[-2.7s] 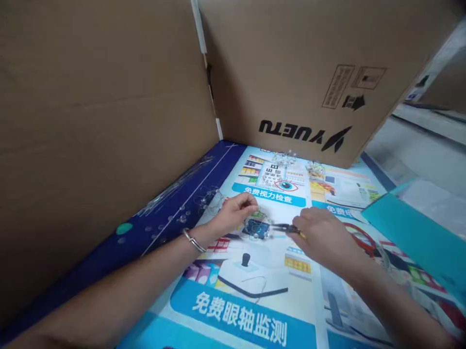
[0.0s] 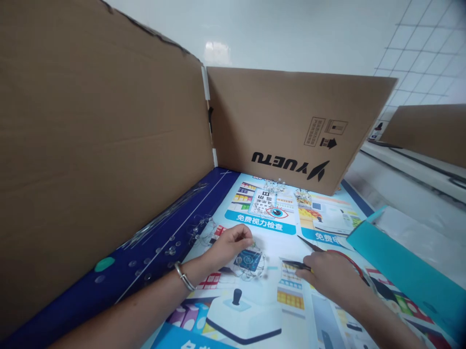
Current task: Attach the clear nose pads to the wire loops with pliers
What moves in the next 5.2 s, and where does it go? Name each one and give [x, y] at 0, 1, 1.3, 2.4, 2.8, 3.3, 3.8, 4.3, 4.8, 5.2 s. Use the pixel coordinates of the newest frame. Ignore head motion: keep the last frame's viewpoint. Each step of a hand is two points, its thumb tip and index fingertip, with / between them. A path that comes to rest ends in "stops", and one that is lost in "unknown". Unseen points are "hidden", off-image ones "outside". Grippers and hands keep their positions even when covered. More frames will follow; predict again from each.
yellow-handled needle-nose pliers: [301, 266] [274, 234] [271, 235] [277, 246] [274, 248] [280, 248] [278, 250] [276, 252] [272, 256] [274, 259]
left hand: [252, 240]/[250, 241] [254, 240]/[253, 242] [257, 244]/[250, 243] [253, 242]/[251, 247] [252, 245]/[252, 249] [254, 244]/[258, 242] [258, 249]/[260, 245] [257, 246]/[259, 247] [256, 244]/[256, 244] [256, 243]/[256, 243]
right hand: [300, 267]/[311, 274] [274, 236]/[282, 235] [273, 238]/[280, 237] [272, 248]/[282, 256] [271, 249]/[280, 257] [278, 251]/[286, 255] [277, 253]/[285, 254] [277, 254]/[285, 252] [281, 255]/[282, 253] [281, 258]/[282, 257]

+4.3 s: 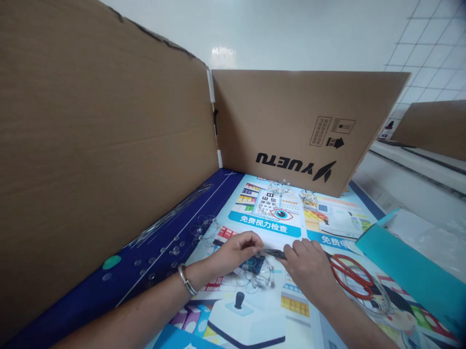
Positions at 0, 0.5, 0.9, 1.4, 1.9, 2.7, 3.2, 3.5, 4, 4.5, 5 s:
yellow-handled needle-nose pliers: [280, 255] [276, 260] [278, 262] [282, 257] [281, 260] [277, 261] [276, 261] [276, 260] [274, 264] stops
wire loop bundle with clear pads: [256, 269] [255, 267] [254, 267] [254, 269] [254, 274] [253, 276] [252, 280] stops
left hand: [260, 249]/[262, 250] [259, 246]/[259, 246] [259, 245]/[259, 245] [260, 249]/[260, 247] [262, 254]/[262, 257] [262, 249]/[261, 255] [261, 249]/[260, 257] [260, 247]/[259, 254] [262, 252]/[260, 258] stops
right hand: [281, 257]/[289, 255] [285, 259]/[286, 257] [286, 262]/[287, 260] [280, 262]/[287, 262] [277, 264]/[285, 265] [282, 263]/[286, 259] stops

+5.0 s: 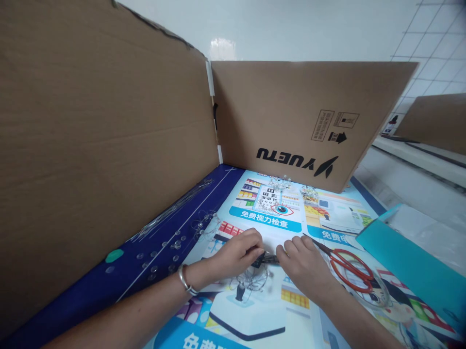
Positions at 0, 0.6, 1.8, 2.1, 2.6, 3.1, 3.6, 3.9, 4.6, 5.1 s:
yellow-handled needle-nose pliers: [274, 260] [273, 262] [276, 266] [275, 266] [274, 267] stops
wire loop bundle with clear pads: [252, 276] [252, 284] [253, 291] [255, 291] [256, 292] stops
left hand: [261, 248]/[260, 255] [259, 251]/[259, 256] [262, 258]/[262, 261] [264, 261]/[263, 264] [261, 260]/[261, 263] [259, 258]/[261, 262] [258, 263]/[262, 264] [261, 264]/[263, 267] stops
right hand: [287, 254]/[283, 253] [283, 256]/[282, 258] [286, 258]/[287, 262] [285, 259]/[285, 264] [286, 260]/[282, 263] [284, 261]/[286, 265] [284, 263]/[285, 267] stops

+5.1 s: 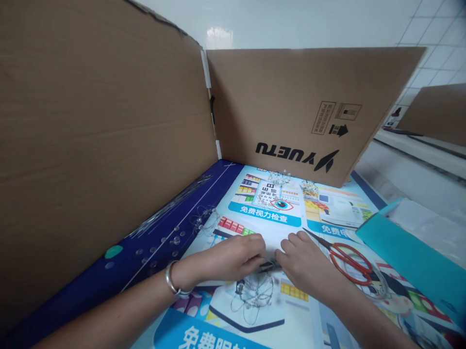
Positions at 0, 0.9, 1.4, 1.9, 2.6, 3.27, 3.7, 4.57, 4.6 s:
left hand: [260, 259]/[260, 263] [257, 261]/[258, 265] [253, 256]/[255, 261] [254, 263]/[256, 268] [256, 270]/[256, 275] [255, 270]/[256, 275] [256, 265]/[257, 269] [259, 267]/[261, 270] [259, 267]/[261, 270]

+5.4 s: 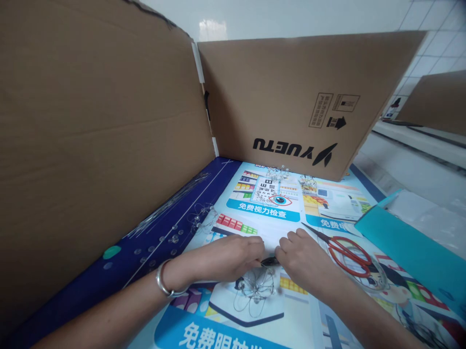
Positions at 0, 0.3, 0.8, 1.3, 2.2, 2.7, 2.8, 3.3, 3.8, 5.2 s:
yellow-handled needle-nose pliers: [273, 261] [273, 261] [275, 258] [292, 265] [289, 284] [293, 283] [286, 283] [271, 316] [270, 319] [287, 271]
wire loop bundle with clear pads: [255, 284] [255, 284] [253, 285] [252, 287] [254, 289] [251, 293] [250, 294] [248, 295] [248, 296] [248, 291]
right hand: [283, 254]/[285, 260] [283, 254]/[285, 260] [285, 252]/[286, 256] [295, 270]/[302, 269] [292, 291]/[296, 290] [289, 290]/[295, 291] [282, 291]/[287, 294] [275, 322]/[257, 304] [276, 320]/[256, 305] [280, 278]/[286, 282]

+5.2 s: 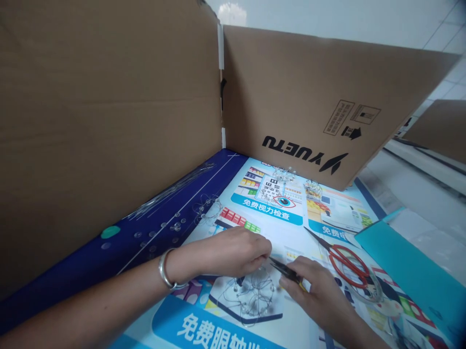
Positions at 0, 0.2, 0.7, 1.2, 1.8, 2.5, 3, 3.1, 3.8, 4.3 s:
yellow-handled needle-nose pliers: [291, 274] [283, 281] [281, 280] [282, 278] [287, 278] [286, 276] stops
right hand: [284, 280]/[288, 285] [276, 284]/[283, 294] [274, 281]/[282, 292] [275, 280]/[284, 292] [288, 282]/[290, 286] [288, 281]/[290, 284] [289, 282]/[289, 285] [289, 282]/[289, 285] [290, 280]/[289, 281] [293, 282]/[292, 284]

